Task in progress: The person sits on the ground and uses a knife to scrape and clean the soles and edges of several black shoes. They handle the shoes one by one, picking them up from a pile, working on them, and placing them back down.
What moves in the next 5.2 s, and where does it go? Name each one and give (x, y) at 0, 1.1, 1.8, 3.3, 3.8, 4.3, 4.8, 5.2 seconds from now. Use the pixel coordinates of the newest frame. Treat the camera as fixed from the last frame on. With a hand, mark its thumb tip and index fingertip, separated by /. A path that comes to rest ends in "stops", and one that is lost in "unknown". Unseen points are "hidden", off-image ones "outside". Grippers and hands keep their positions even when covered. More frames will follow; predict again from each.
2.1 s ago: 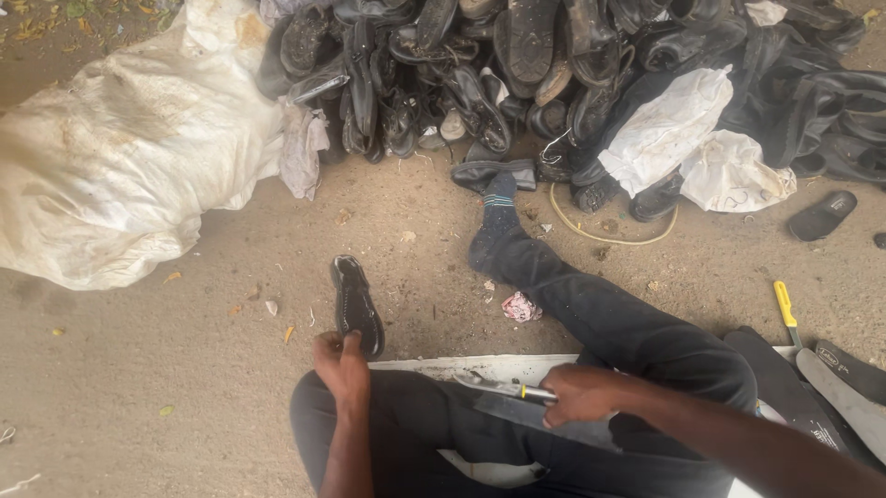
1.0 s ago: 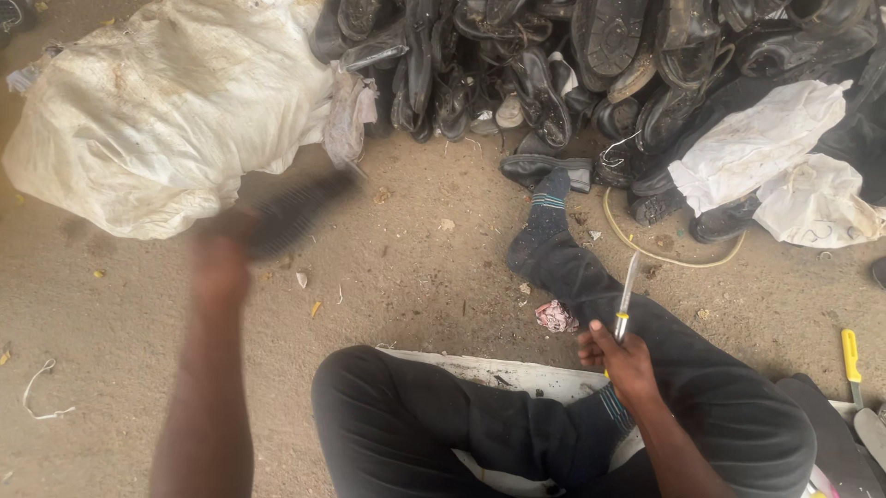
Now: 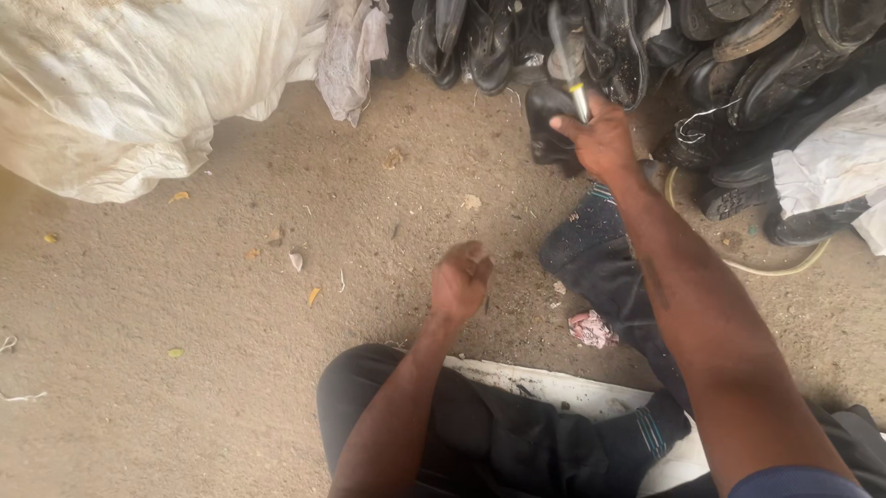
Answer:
knife with yellow handle: (572, 76) (552, 284) (524, 255) (538, 300) (522, 315) (522, 308) (502, 328) (534, 312)
black leather shoe: (554, 127) (490, 271) (487, 281) (491, 279) (495, 278) (490, 276) (490, 279) (506, 287)
left hand: (488, 256)/(481, 241) (502, 269)/(484, 256) (504, 282)/(494, 270) (502, 274)/(489, 260) (500, 272)/(488, 258) (499, 275)/(486, 259) (497, 274)/(485, 259) (514, 279)/(494, 274)
right hand: (551, 124)/(570, 95) (557, 316)/(567, 298) (530, 277)/(536, 252) (549, 320)/(549, 309) (539, 336)/(536, 323) (534, 329)/(536, 313) (511, 345)/(506, 332) (539, 326)/(541, 312)

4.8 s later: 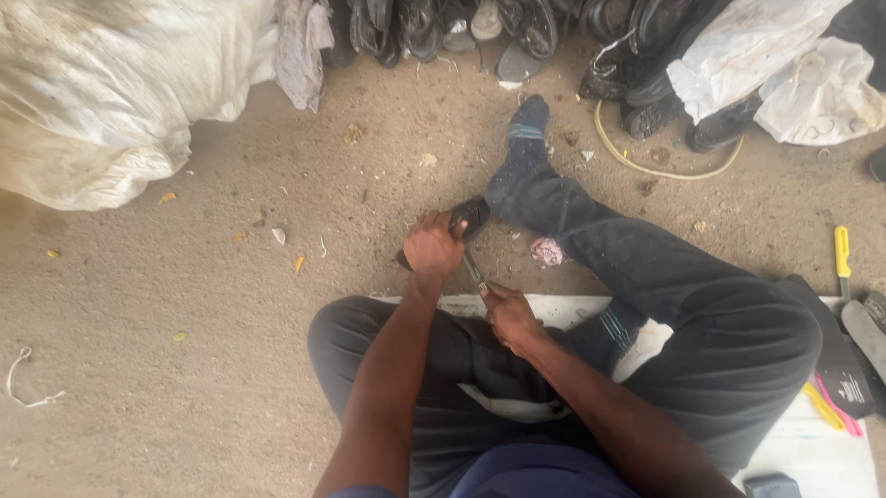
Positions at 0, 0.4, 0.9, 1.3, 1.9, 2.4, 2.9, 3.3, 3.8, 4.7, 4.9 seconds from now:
knife with yellow handle: (476, 275) (503, 257) (496, 251) (496, 269) (499, 271) (496, 258) (495, 266) (494, 261) (497, 274) (497, 284) (492, 282)
black leather shoe: (454, 225) (469, 231) stops
left hand: (462, 225)/(449, 214) (478, 227)/(461, 228) stops
right hand: (485, 287)/(481, 280) (509, 268)/(510, 258) (501, 259)/(501, 252) (505, 286)/(506, 282) (507, 282)/(505, 286) (501, 266)/(507, 259) (501, 288)/(508, 280) (499, 263)/(503, 270) (504, 292)/(509, 284) (505, 313)/(513, 297) (498, 298)/(502, 285)

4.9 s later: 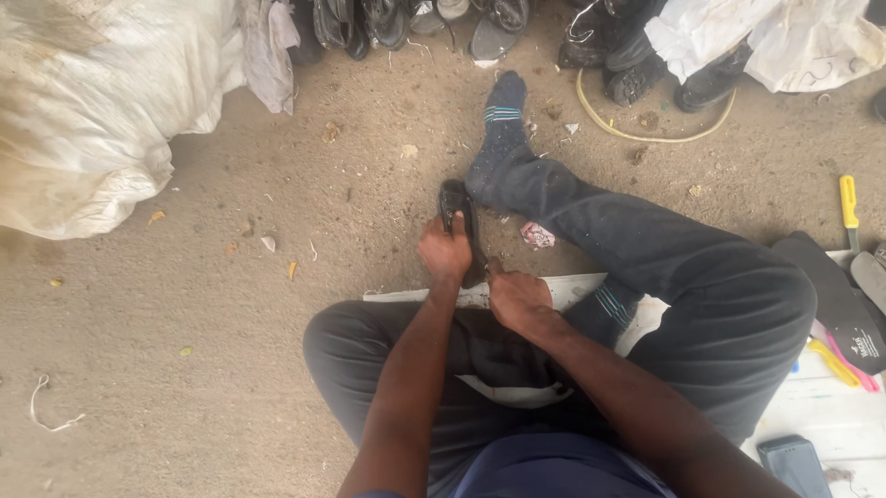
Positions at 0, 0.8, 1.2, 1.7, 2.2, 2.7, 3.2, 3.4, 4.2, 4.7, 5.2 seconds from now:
knife with yellow handle: (486, 267) (494, 293) (495, 296) (493, 284) (517, 252) (505, 258) (504, 274) (510, 271) (504, 273) (501, 262) (521, 234)
black leather shoe: (461, 224) (461, 225) (462, 223) (462, 222) (468, 197) (466, 208) (468, 208) (465, 198) (460, 202) (465, 202) (450, 235)
left hand: (460, 213)/(451, 220) (458, 214)/(449, 221) (449, 214)/(443, 226) (478, 233)/(442, 229) (485, 210)/(462, 214) (475, 221)/(466, 221) (473, 222)/(449, 208) (479, 260)/(507, 230) (493, 245)/(488, 232) (485, 237)/(479, 220) (490, 222)/(474, 222)
right hand: (494, 282)/(497, 268) (504, 320)/(508, 309) (504, 323)/(508, 301) (498, 301)/(500, 277) (517, 261)/(516, 239) (507, 270)/(507, 269) (503, 285)/(508, 270) (515, 288)/(516, 279) (500, 276)/(500, 275) (504, 275)/(498, 273) (534, 249)/(529, 244)

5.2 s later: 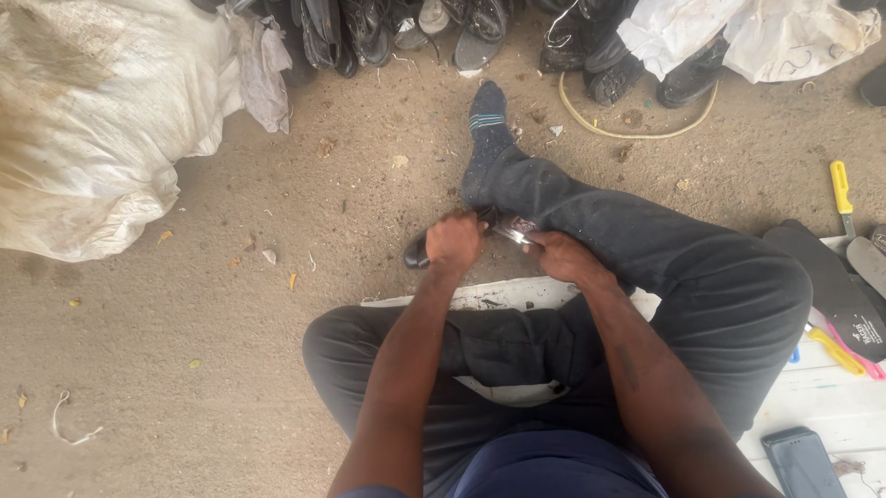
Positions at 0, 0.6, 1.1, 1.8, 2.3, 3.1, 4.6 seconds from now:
knife with yellow handle: (515, 237) (509, 240) (504, 252) (488, 260) (476, 278) (479, 267) (486, 303)
left hand: (484, 226)/(469, 226) (475, 228)/(463, 233) (475, 232)/(463, 238) (470, 226)/(460, 232) (463, 224)/(454, 230) (460, 243)/(442, 238) (440, 234)/(444, 239)
right hand: (528, 250)/(524, 245) (522, 252)/(519, 242) (509, 266)/(513, 265) (486, 274)/(491, 283) (474, 282)/(476, 278) (482, 281)/(485, 281) (493, 327)/(501, 316)

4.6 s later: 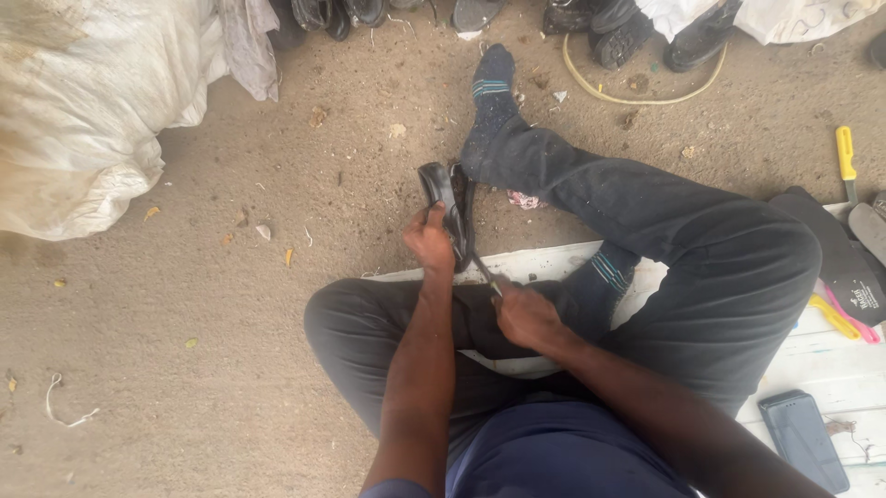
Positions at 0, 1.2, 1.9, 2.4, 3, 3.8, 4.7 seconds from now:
knife with yellow handle: (487, 275) (499, 266) (499, 278) (512, 293) (511, 277) (494, 299) (508, 248)
black leather shoe: (451, 210) (465, 216) (463, 220) (472, 219) (484, 217) (466, 220) (470, 204)
black leather shoe upper: hidden (447, 215) (431, 225) (447, 229) (465, 230) (431, 217) (418, 212)
left hand: (440, 206)/(444, 211) (443, 216)/(452, 222) (451, 225)/(442, 232) (452, 227)/(454, 226) (461, 227)/(468, 220) (472, 240)/(449, 227) (466, 234)/(451, 238)
right hand: (495, 300)/(502, 288) (502, 279)/(509, 266) (503, 292)/(511, 300) (518, 316)/(520, 295) (508, 290)/(505, 282) (505, 321)/(504, 293) (519, 272)/(527, 255)

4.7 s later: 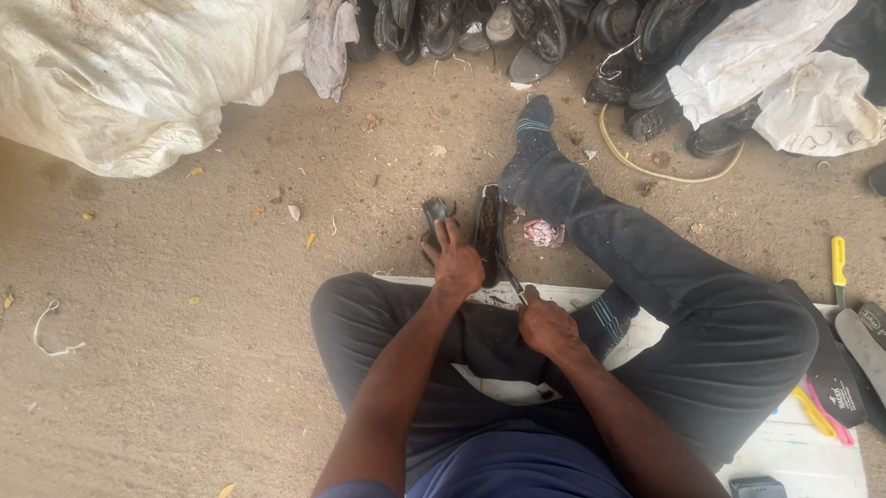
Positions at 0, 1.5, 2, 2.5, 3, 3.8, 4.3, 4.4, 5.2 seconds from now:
knife with yellow handle: (515, 284) (510, 283) (508, 279) (505, 269) (513, 237) (494, 202) (540, 207) (547, 199) (547, 248)
black leather shoe upper: (439, 231) (404, 248) (411, 247) (411, 247) (411, 247) (411, 247) (411, 247) (411, 247) (456, 235)
dark worn insole: hidden hidden hidden hidden hidden hidden (507, 256) (534, 262) hidden
left hand: (478, 263)/(463, 264) (460, 268)/(451, 261) (486, 241)/(473, 241) (476, 243)/(469, 239) (480, 243)/(478, 239) (477, 241)/(470, 225) (472, 239)/(467, 223) (474, 236)/(465, 221) (455, 238)/(445, 215)
right hand: (521, 307)/(532, 295) (527, 310)/(525, 293) (512, 297)/(514, 288) (511, 288)/(515, 281) (508, 264)/(521, 240) (491, 234)/(499, 213) (525, 248)/(531, 229) (535, 242)/(542, 224) (531, 265)/(541, 262)

